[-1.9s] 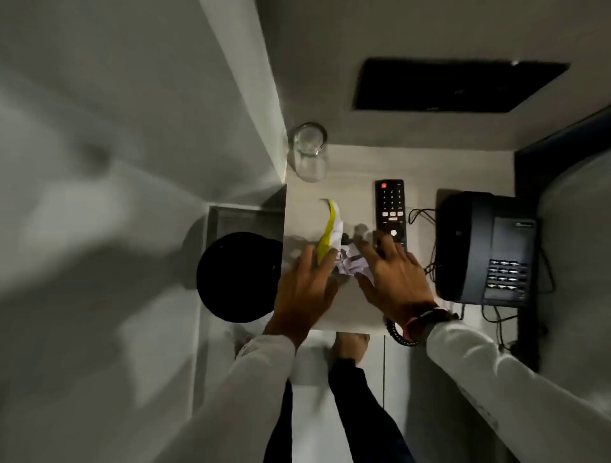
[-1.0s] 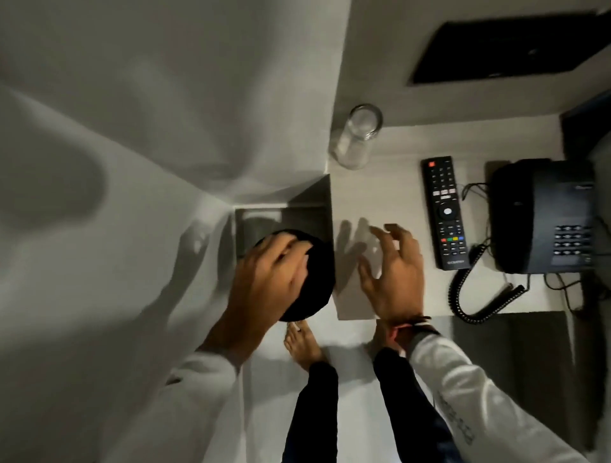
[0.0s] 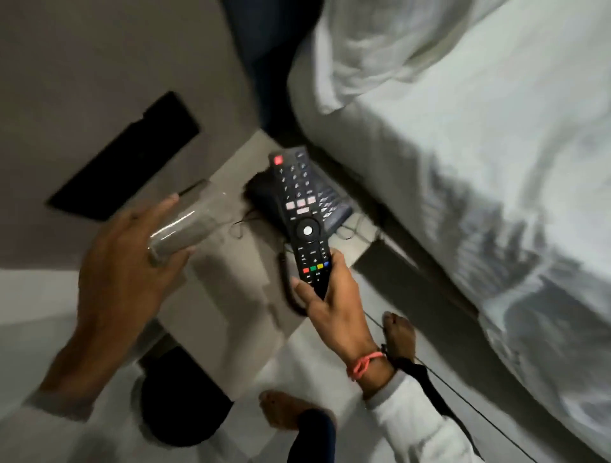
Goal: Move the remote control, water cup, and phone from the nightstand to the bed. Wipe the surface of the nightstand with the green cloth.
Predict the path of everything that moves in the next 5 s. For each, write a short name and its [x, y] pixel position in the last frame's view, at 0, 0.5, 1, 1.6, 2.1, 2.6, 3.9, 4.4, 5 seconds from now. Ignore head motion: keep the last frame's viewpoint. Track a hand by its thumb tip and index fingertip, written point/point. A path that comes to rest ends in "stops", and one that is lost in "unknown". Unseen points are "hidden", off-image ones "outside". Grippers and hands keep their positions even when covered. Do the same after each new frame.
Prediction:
black remote control: [305, 224] outside outside stops
clear drinking glass: [189, 224] outside outside stops
black corded telephone: [323, 199] [323, 199] [323, 199] [289, 207] [374, 169] [531, 91] hidden hidden hidden
green cloth: hidden hidden hidden hidden hidden hidden outside outside [341, 205]
left hand: [191, 252]/[171, 196] outside [582, 145]/[514, 104] [268, 213]/[267, 215] [347, 132]/[341, 129] [556, 19]/[520, 60] outside outside [215, 382]/[207, 376]
right hand: [293, 279]/[309, 252] outside outside [300, 192]/[310, 177] [398, 193]/[433, 159] [544, 94]/[582, 93] outside outside [347, 235]/[347, 201]

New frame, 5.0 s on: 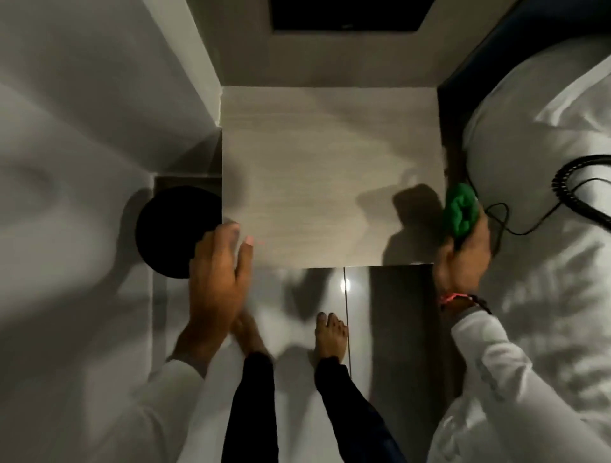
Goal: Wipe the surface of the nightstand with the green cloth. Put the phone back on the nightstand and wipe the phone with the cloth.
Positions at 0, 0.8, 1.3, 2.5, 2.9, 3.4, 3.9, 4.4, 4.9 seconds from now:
black corded telephone: hidden hidden hidden outside outside outside [410, 167] stops
green cloth: [462, 212] [363, 164] [387, 133] [251, 156] [251, 156] [251, 156] [251, 156] [251, 156] [249, 165]
left hand: [247, 241]/[238, 232] [183, 188]/[174, 157] [169, 173]/[160, 145] [581, 72]/outside outside outside [400, 169]/[382, 142] [340, 154]/[324, 132] [229, 175]/[217, 157]
right hand: [446, 239]/[468, 214] [342, 177]/[364, 156] [351, 131]/[376, 113] outside outside outside [444, 177]/[464, 154] [424, 150]/[445, 125] [246, 160]/[281, 144]

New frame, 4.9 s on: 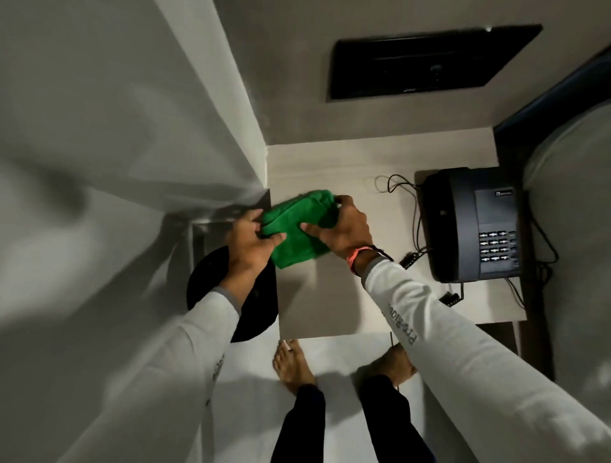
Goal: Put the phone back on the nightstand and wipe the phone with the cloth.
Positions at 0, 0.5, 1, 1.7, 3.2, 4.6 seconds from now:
green cloth: [300, 227] [413, 248] [474, 194] [473, 252] [525, 236] [342, 268]
left hand: [281, 240]/[266, 220] [356, 223]/[350, 207] [416, 233]/[411, 195] [418, 242]/[415, 199] [477, 226]/[457, 176] [317, 266]/[296, 238]
right hand: [300, 226]/[331, 202] [415, 253]/[410, 229] [467, 201]/[492, 164] [439, 276]/[455, 237] [484, 249]/[486, 217] [340, 258]/[350, 248]

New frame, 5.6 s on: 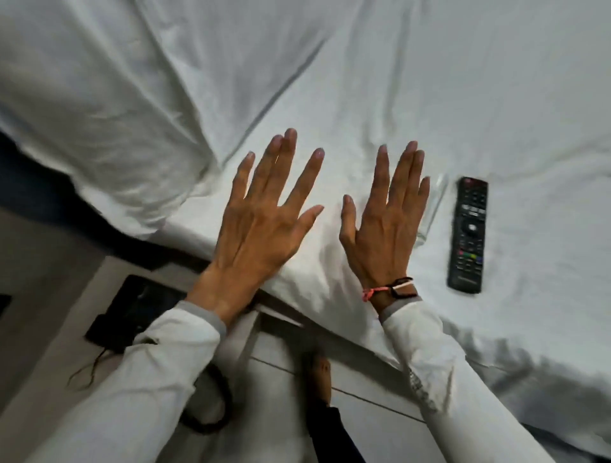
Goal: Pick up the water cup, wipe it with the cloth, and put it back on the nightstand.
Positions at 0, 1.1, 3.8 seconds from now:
clear drinking glass: [431, 210] [110, 346] outside
left hand: [317, 199]/[310, 149] [82, 396]/[26, 393] outside
right hand: [353, 195]/[391, 149] [146, 299]/[98, 324] outside/[33, 459]

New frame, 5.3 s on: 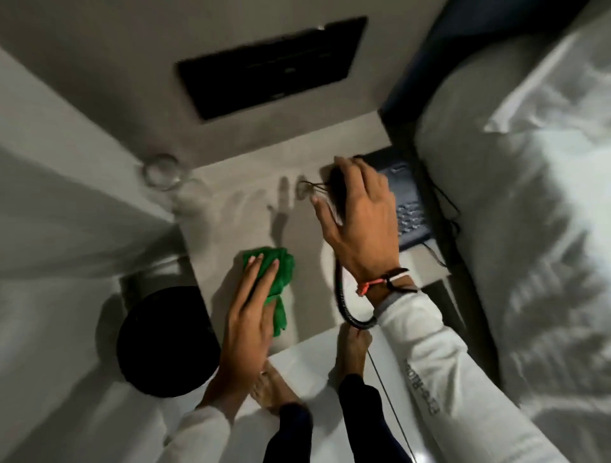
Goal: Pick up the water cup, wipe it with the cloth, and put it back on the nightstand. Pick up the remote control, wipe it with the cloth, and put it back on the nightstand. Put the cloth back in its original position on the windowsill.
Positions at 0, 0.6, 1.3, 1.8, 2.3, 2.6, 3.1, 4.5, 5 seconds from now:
black remote control: hidden outside outside outside [385, 195] [329, 253] [308, 212] [299, 215] [299, 215]
green cloth: [270, 282] outside outside outside [418, 327] [250, 249] [317, 272] outside hidden
left hand: [262, 297]/[269, 264] outside outside unknown
right hand: [317, 194]/[339, 159] outside outside unknown

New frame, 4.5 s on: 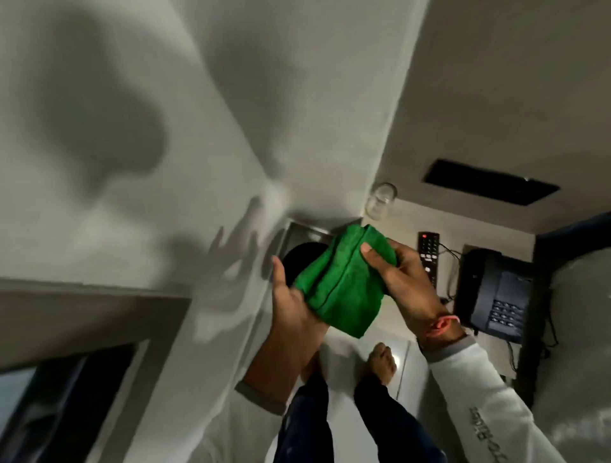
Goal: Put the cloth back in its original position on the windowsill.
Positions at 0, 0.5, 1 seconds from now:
green cloth: [346, 279] outside [76, 406]
left hand: [288, 252]/[336, 261] outside outside/[62, 445]
right hand: [364, 248]/[356, 249] outside/[114, 436] [99, 387]/[112, 377]

